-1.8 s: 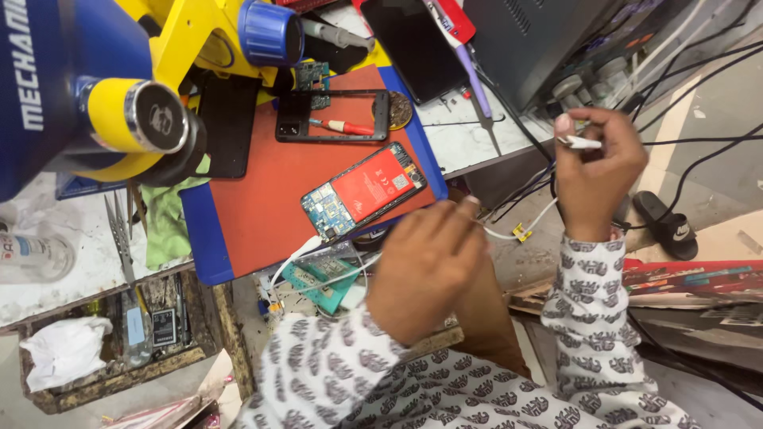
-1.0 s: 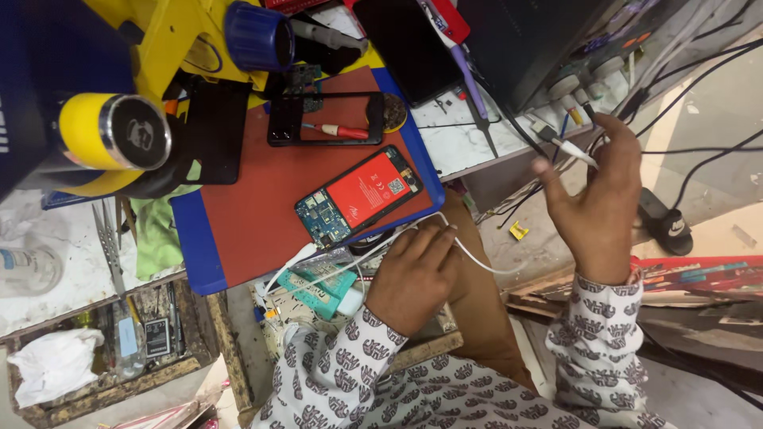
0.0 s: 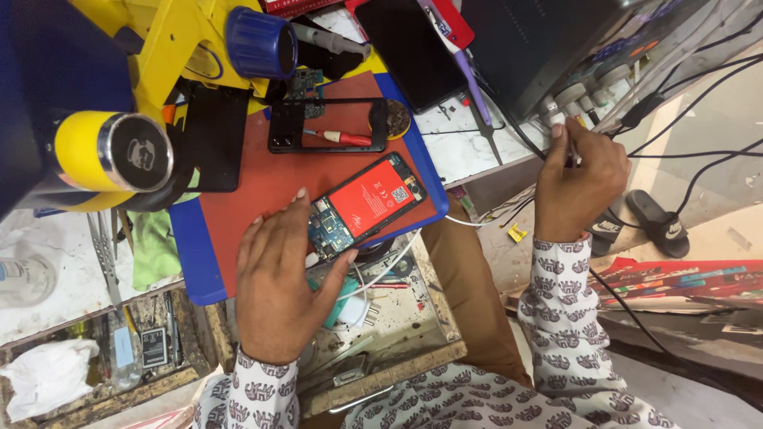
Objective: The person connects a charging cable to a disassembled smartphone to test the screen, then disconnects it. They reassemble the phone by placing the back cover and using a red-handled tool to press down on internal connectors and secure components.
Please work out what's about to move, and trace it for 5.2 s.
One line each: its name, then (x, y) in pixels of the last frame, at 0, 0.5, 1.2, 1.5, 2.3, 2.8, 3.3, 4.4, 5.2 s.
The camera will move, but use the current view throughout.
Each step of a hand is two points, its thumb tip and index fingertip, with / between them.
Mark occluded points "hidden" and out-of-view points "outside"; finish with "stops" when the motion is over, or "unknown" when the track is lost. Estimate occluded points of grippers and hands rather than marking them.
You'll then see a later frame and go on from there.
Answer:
opened black smartphone: (365, 205) (367, 206) (335, 205) (361, 188) (335, 203) stops
white charging cable: (451, 219) (450, 222) (391, 250) (361, 260) (368, 252) stops
red phone battery: (372, 198) (372, 198) (338, 200) hidden hidden hidden hidden hidden hidden
left hand: (350, 254)/(302, 194) (355, 259)/(306, 188) (316, 267)/(281, 197) (68, 269)/(205, 187) (247, 290)/(275, 214) (252, 291)/(279, 214) (250, 290)/(279, 214) (249, 294)/(278, 213) (248, 297)/(277, 216)
right hand: (562, 134)/(568, 125) (560, 135)/(567, 123) (378, 195)/(354, 184) (376, 192)/(370, 168) (359, 203)/(354, 189) (358, 204)/(332, 151) stops

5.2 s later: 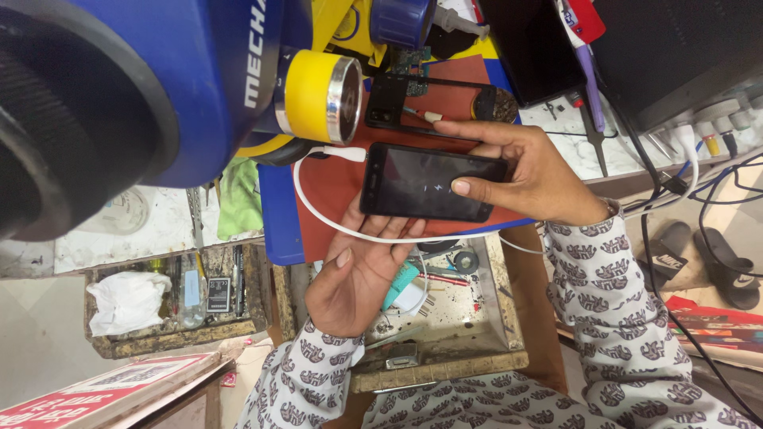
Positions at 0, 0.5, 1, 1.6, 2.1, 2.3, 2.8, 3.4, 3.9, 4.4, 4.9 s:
right hand: (456, 191)/(440, 125) (457, 190)/(441, 124) (455, 190)/(439, 124) (455, 189)/(438, 128) (455, 188)/(438, 127) (456, 189)/(439, 128) (456, 188)/(440, 128) (460, 179)/(441, 132) (467, 166)/(444, 126) stops

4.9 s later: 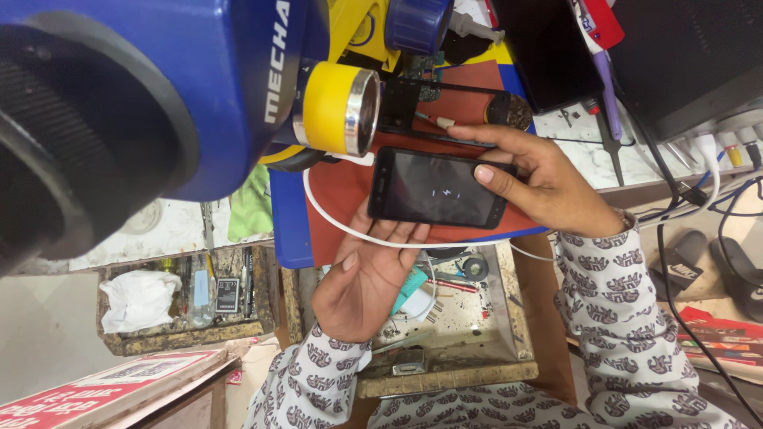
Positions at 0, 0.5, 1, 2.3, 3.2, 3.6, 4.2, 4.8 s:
opened black smartphone: (440, 188) (440, 188) (439, 188) (442, 191) (443, 192) (445, 192) (441, 199) (450, 206)
white charging cable: (466, 243) (466, 243) (466, 243) (466, 243) (466, 243) (466, 243) (459, 266) (466, 261)
left hand: (356, 257)/(387, 187) (357, 254)/(388, 186) (357, 255)/(387, 185) (413, 244)/(392, 195) (408, 256)/(395, 198) (403, 258)/(392, 195) (384, 246)/(370, 208) (389, 245)/(388, 226)
right hand: (478, 174)/(456, 131) (479, 174)/(456, 132) (477, 175)/(456, 130) (477, 176)/(455, 158) (475, 180)/(455, 161) (479, 183)/(459, 162) (484, 222)/(449, 223) (497, 247)/(458, 237)

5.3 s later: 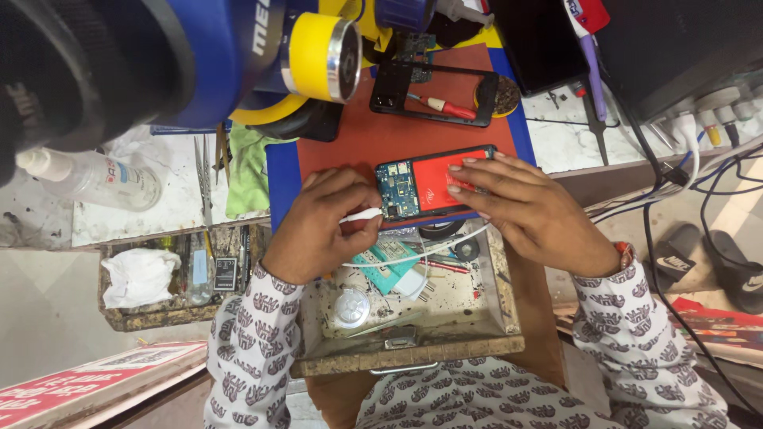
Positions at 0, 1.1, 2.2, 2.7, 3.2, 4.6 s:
white charging cable: (471, 235) (482, 236) (534, 217) (540, 215) (542, 215) (523, 227)
black USB cable plug: hidden hidden (731, 253) (708, 196) (717, 153) hidden
left hand: (374, 225)/(373, 205) (368, 232)/(371, 215) (372, 286)/(388, 264) (375, 286)/(386, 268) (374, 288)/(385, 267) (369, 288)/(383, 266)
right hand: (486, 216)/(452, 191) (491, 212)/(466, 187) (724, 216)/(742, 235) (703, 185)/(712, 175) (669, 192)/(746, 124) (713, 178)/(733, 180)

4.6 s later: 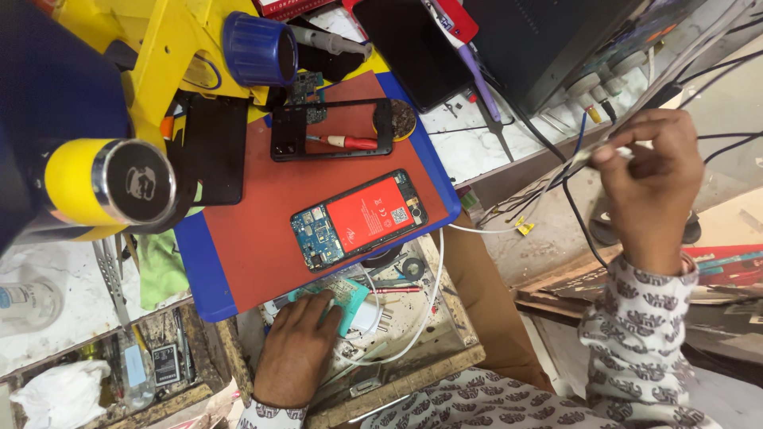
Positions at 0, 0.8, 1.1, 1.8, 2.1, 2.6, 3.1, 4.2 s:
white charging cable: (458, 228) (449, 247) (453, 234) (453, 234) (453, 234) (453, 234) (427, 297) (437, 271)
black USB cable plug: hidden (597, 136) (580, 117) (580, 115) (573, 113) (550, 121) stops
left hand: (327, 335)/(335, 309) (315, 338)/(333, 308) (310, 335)/(317, 309) (302, 333)/(302, 312) (297, 334)/(299, 312) (292, 330)/(291, 310) (300, 331)/(305, 317) (350, 268)/(335, 242)
right hand: (597, 147)/(615, 144) (590, 135)/(598, 128) (575, 125)/(582, 111) (576, 129)/(583, 116) (569, 125)/(581, 115) (476, 247)/(461, 223) (442, 279)/(434, 268) (384, 339)/(377, 327)

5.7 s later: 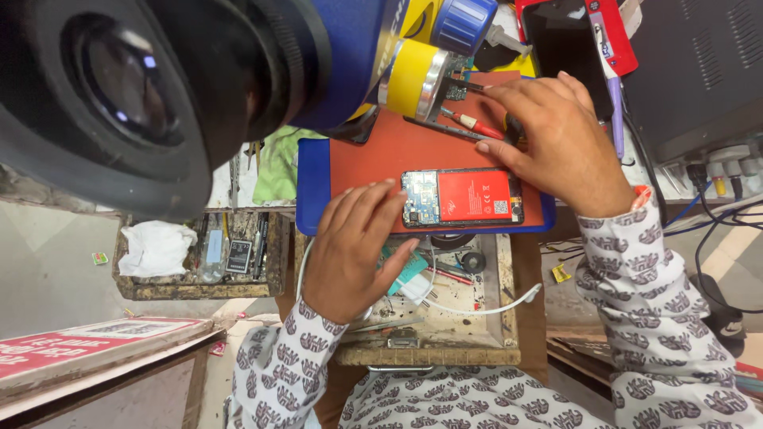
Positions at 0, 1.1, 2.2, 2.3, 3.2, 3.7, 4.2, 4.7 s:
black phone back frame: (467, 110) (464, 198) (408, 167) (393, 154) (400, 147) stops
red phone battery: (473, 195) (473, 195) (473, 195) (473, 195) (473, 195) (473, 195) (485, 190) (529, 117)
left hand: (410, 243)/(399, 193) (419, 234)/(394, 175) (367, 202)/(350, 159) (355, 193)/(342, 159) (451, 256)/(453, 204) unknown
right hand: (482, 150)/(490, 94) (500, 235)/(507, 157) (451, 197)/(440, 140) (434, 173)/(420, 119) (538, 226)/(524, 189) (562, 215)/(529, 183) (542, 215)/(527, 169) (550, 137)/(561, 100)

